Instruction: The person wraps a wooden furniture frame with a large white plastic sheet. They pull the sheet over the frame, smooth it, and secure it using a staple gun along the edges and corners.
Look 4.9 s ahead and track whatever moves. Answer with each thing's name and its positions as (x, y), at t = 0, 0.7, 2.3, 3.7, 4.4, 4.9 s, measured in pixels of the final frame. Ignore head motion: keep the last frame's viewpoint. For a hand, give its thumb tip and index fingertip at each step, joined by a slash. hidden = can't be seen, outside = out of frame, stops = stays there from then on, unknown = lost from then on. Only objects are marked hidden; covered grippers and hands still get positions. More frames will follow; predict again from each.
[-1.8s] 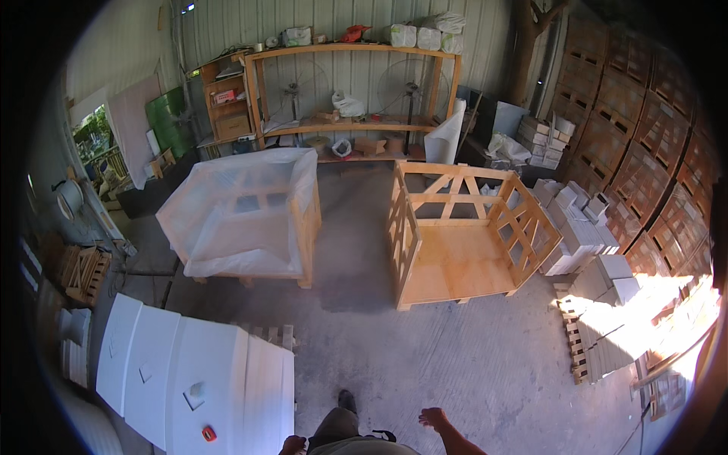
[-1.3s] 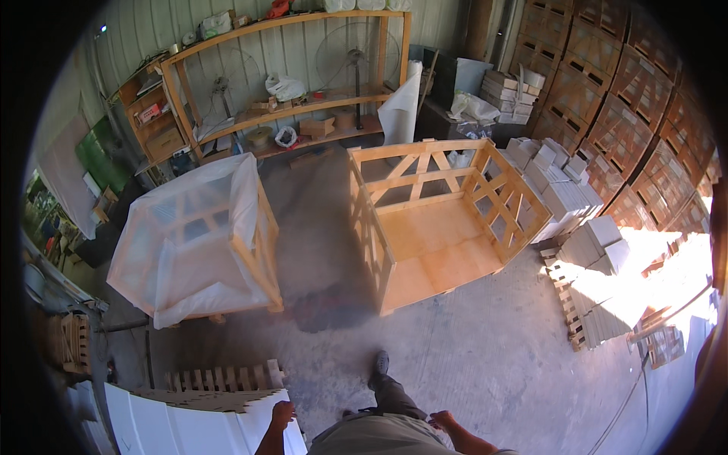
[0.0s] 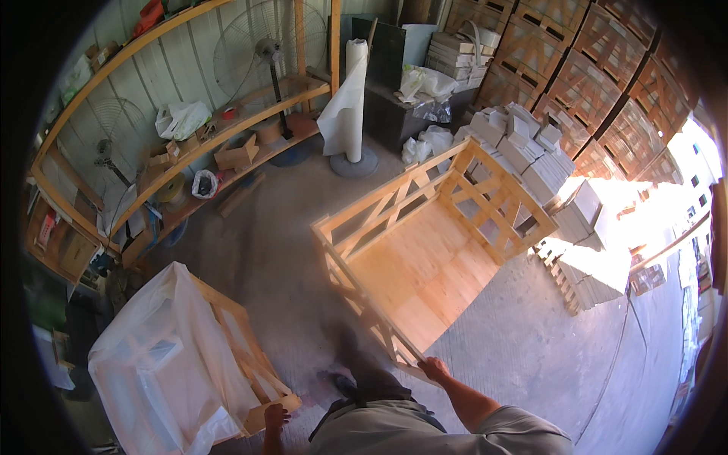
left hand: (278, 404)/(283, 407) (273, 365)/(277, 367) (264, 359)/(266, 362) (219, 271)/(219, 274) (194, 270)/(195, 271) (194, 270)/(200, 271)
right hand: (418, 368)/(424, 368) (381, 311)/(377, 318) (351, 265)/(355, 268) (264, 196)/(267, 200) (273, 199)/(275, 201) (200, 178)/(202, 179)

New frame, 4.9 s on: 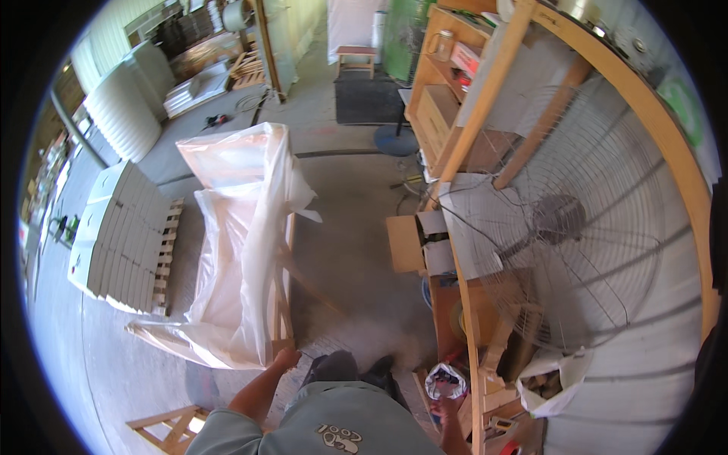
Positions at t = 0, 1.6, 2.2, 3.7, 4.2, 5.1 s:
thin wooden stick: (313, 287) hidden (292, 271) (311, 256) (310, 253) (307, 249)
left hand: (300, 353)/(297, 359) (274, 267)/(260, 259) (264, 261)/(251, 254) (251, 269)/(243, 270) (254, 269)/(248, 268) (267, 264)/(259, 256)
right hand: (440, 395)/(436, 398) (334, 296)/(332, 293) (292, 288)/(292, 287) (301, 270)/(302, 265) (301, 267)/(301, 266) (303, 274)/(305, 269)

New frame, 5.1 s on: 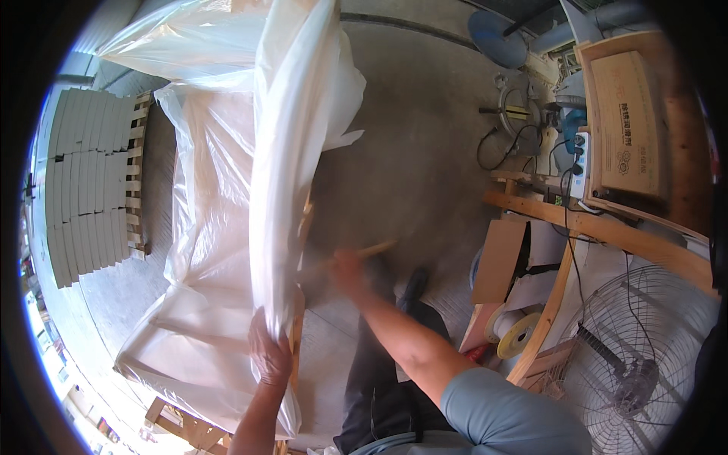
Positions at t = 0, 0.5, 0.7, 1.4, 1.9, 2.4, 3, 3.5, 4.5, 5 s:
left hand: (280, 330)/(262, 309) (284, 332)/(267, 312) (284, 332)/(267, 312) (293, 327)/(271, 311) (288, 312)/(269, 300) (291, 307)/(263, 298) (337, 372)/(329, 372) (391, 373)/(395, 373) (325, 369)/(318, 364) (316, 380)/(317, 375)
right hand: (331, 268)/(335, 256) (336, 268)/(337, 256) (338, 269)/(339, 256) (410, 284)/(417, 277) (466, 310)/(468, 309) (471, 311)/(471, 309) (470, 244)/(473, 248) (475, 208)/(491, 217) (455, 303)/(457, 312) (466, 348)/(464, 348)

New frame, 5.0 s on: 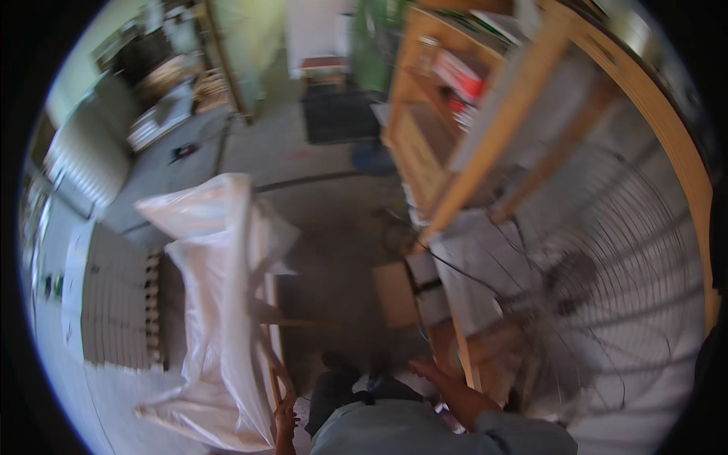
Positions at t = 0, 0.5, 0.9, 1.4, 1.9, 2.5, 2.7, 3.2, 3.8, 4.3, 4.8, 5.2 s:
metal staple gun: hidden hidden outside outside outside outside outside outside (327, 414) (331, 431) (317, 443) outside
left hand: (292, 408)/(294, 408) (288, 381)/(288, 384) (294, 364)/(293, 368) (294, 372)/(291, 375) (307, 416)/(305, 417) (319, 444)/(318, 444) (323, 441)/(323, 442) (322, 416)/(320, 416) (324, 393)/(338, 390) (316, 413)/(324, 405) (315, 421)/(317, 414) outside/(291, 452)
right hand: (408, 364)/(410, 368) (413, 408)/(414, 409) (397, 441)/(395, 445) outside outside (502, 448)/(494, 451) (502, 441)/(495, 443) (448, 421)/(446, 423) (347, 390)/(349, 386) (343, 406)/(330, 392) (328, 418)/(320, 414) (311, 454)/(306, 451)

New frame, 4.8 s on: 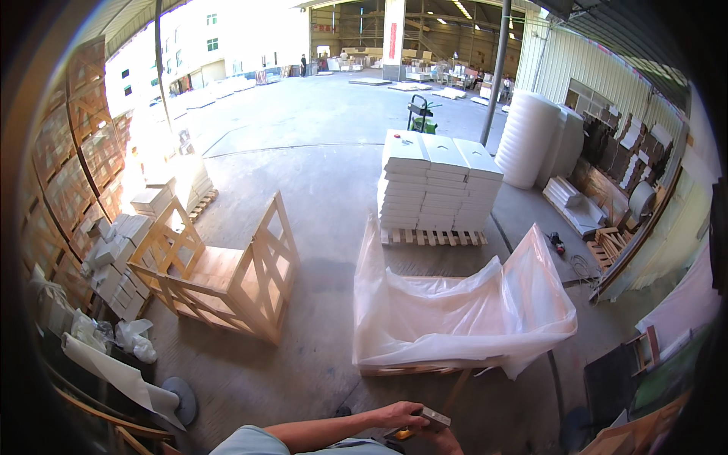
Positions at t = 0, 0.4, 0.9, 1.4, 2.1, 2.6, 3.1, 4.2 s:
metal staple gun: (419, 424) (373, 395) (352, 381) (372, 384) (338, 374) (320, 368) (239, 316) (133, 259)
left hand: (426, 420)/(424, 420) (384, 388)/(388, 392) (353, 374)/(361, 378) (294, 419)/(295, 426) (258, 430)/(263, 438) (240, 422)/(247, 430) (214, 405)/(221, 409) (145, 349)/(150, 354)
right hand: (418, 429)/(416, 420) (378, 408)/(375, 401) (354, 398)/(349, 396) (372, 398)/(376, 397) (377, 408)/(386, 412) (328, 374)/(338, 377) (251, 325)/(259, 326) (145, 262)/(147, 268)

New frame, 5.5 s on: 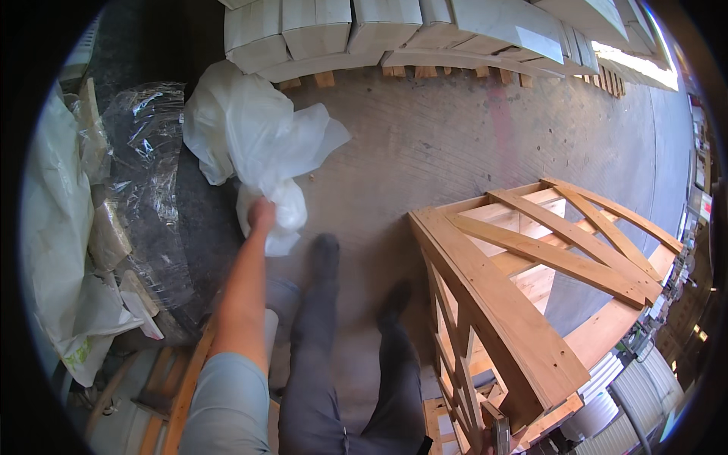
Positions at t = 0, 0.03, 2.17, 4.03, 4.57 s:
metal staple gun: (498, 436) (499, 435) outside (479, 438) (514, 453)
crumpled white plastic sheet: (259, 148) (261, 152) hidden (567, 397) (566, 409)
right hand: (497, 426)/(510, 414) (496, 425)/(510, 413) outside (480, 444)/(481, 432) outside/(520, 446)

